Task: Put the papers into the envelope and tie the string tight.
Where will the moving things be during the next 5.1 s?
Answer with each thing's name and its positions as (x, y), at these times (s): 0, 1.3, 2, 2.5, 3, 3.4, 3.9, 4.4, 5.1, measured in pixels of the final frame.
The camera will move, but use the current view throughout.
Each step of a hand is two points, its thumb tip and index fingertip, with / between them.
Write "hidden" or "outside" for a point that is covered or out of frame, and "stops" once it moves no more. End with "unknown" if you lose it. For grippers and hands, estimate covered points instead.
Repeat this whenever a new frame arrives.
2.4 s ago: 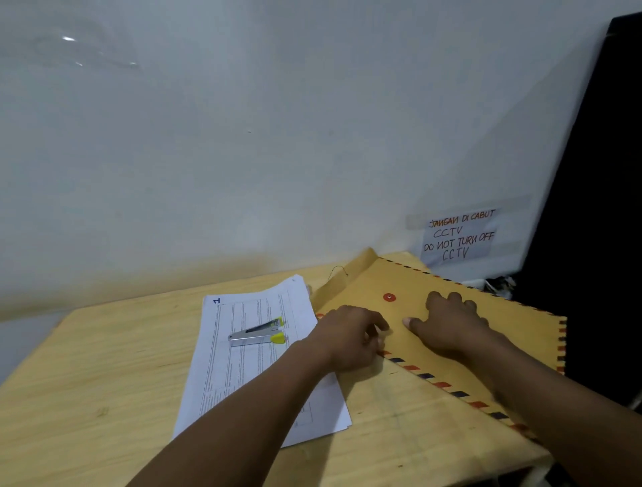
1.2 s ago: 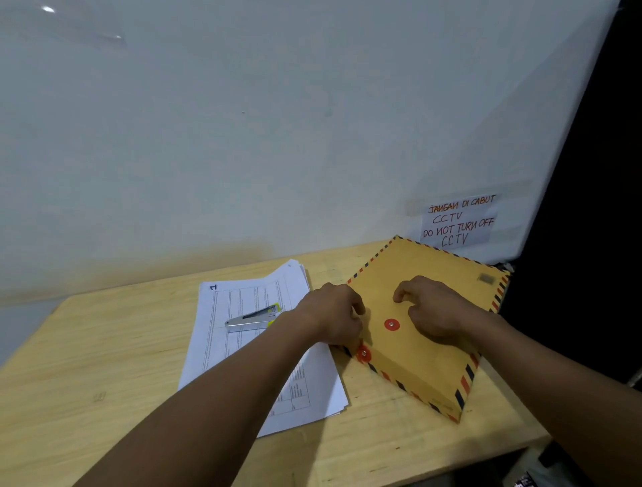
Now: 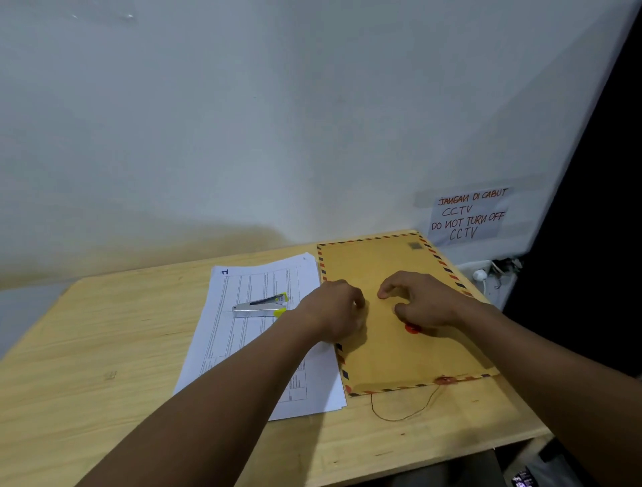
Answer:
stack of printed white papers: (263, 333) (263, 333) (262, 336) (259, 343) (247, 339) (219, 276) (283, 264) (330, 201) (485, 300)
small silver and yellow stapler: (262, 307) (249, 255) (256, 259) stops
left hand: (363, 315)/(362, 300) (208, 300)/(213, 299) (214, 302)/(212, 299) (213, 317)/(214, 303) (204, 310)/(213, 296) (183, 241)/(188, 220) (243, 264)/(249, 246) (299, 221)/(293, 201) (377, 352)/(378, 354)
right hand: (394, 309)/(378, 297) (252, 254)/(253, 249) (278, 268)/(289, 258) (296, 301)/(300, 290) (295, 281)/(281, 276) (272, 269)/(272, 273) (323, 233)/(316, 229) (410, 229)/(402, 218) (548, 334)/(531, 307)

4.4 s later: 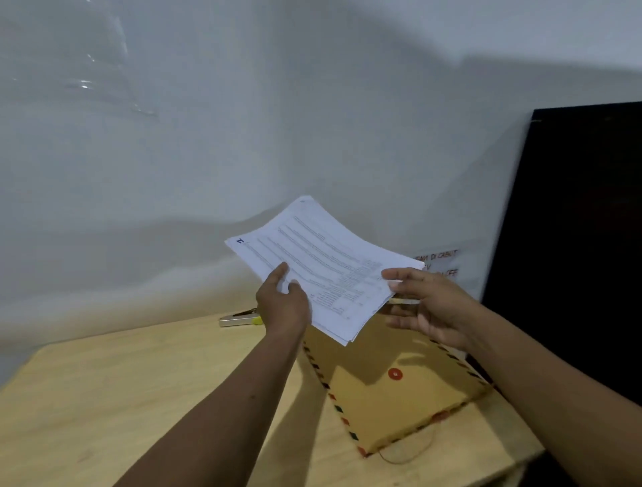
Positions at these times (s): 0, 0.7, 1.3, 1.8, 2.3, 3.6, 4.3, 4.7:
brown string-tie envelope with striped border: (376, 351) (371, 356) (364, 348) (370, 352) (371, 352) (367, 354) (357, 353) (358, 358)
stack of printed white papers: (323, 266) (453, 345) (533, 439) outside outside (436, 438) (396, 421) (379, 447)
left hand: (290, 282)/(285, 264) (367, 403)/(369, 405) (392, 439)/(370, 422) (385, 415)/(378, 418) (383, 413)/(378, 410) (394, 419)/(388, 423) (378, 420)/(377, 413) (368, 442)/(357, 436)
right hand: (389, 289)/(381, 279) (504, 374)/(489, 352) outside/(638, 478) outside outside (469, 414)/(469, 413) (440, 404)/(432, 383) (425, 460)/(427, 439)

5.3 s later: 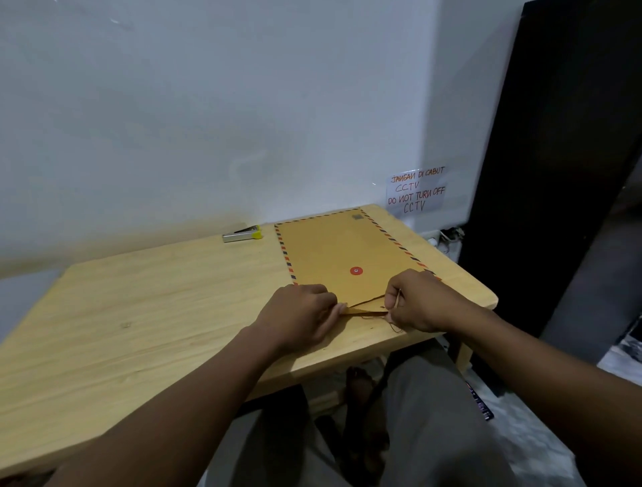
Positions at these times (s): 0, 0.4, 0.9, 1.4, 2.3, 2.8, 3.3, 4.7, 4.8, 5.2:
brown string-tie envelope with striped border: (343, 253) (343, 252) (337, 254) (336, 254) (332, 252) stops
left hand: (346, 303)/(339, 307) (334, 290)/(327, 301) (328, 297)/(317, 285) (337, 301)/(319, 285) (333, 307)/(315, 288) (333, 306)/(314, 288) (340, 298)/(314, 290) (324, 310)/(314, 294) stops
right hand: (386, 316)/(387, 308) (395, 278)/(400, 285) (377, 256)/(371, 260) (345, 255)/(351, 251) (326, 268)/(335, 263) (343, 268)/(352, 265) (373, 286)/(370, 288) (328, 271)/(321, 275) (337, 270)/(326, 277) (331, 275)/(324, 271)

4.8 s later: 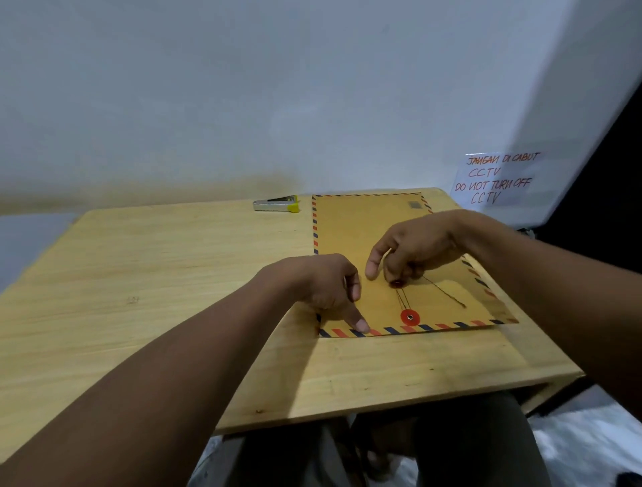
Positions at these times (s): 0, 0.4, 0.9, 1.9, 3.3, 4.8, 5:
left hand: (370, 328)/(356, 301) (373, 328)/(355, 301) (373, 329)/(356, 301) (371, 329)/(357, 301) (390, 302)/(408, 273) (389, 313)/(393, 279) (390, 312)/(391, 278)
right hand: (391, 275)/(374, 279) (380, 278)/(372, 270) (390, 272)/(386, 264) (391, 272)/(391, 263) (387, 267)/(385, 261) (386, 268)/(384, 261) (399, 270)/(399, 264)

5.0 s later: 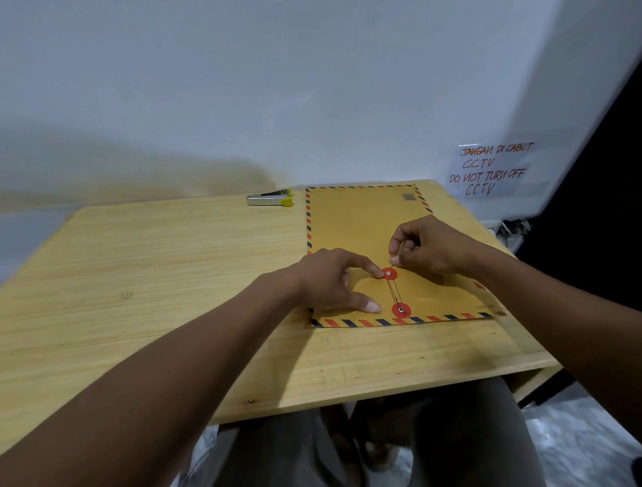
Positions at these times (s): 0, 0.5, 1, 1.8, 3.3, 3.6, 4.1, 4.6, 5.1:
brown string-tie envelope with striped border: (380, 243) (383, 246) (381, 248) (380, 246) (384, 129) (338, 198) (355, 269) (355, 264) (350, 256)
left hand: (382, 302)/(384, 269) (385, 299)/(381, 265) (385, 297)/(379, 265) (374, 305)/(369, 264) outside (228, 26)/(236, 17) (310, 237)/(296, 214) (308, 230)/(306, 220) (267, 210)/(264, 209)
right hand: (392, 262)/(392, 255) (433, 288)/(425, 299) (414, 315)/(410, 317) (391, 271)/(394, 272) outside (414, 133)/(410, 120) (393, 215)/(383, 207) (337, 234)/(342, 217) (336, 226)/(336, 211)

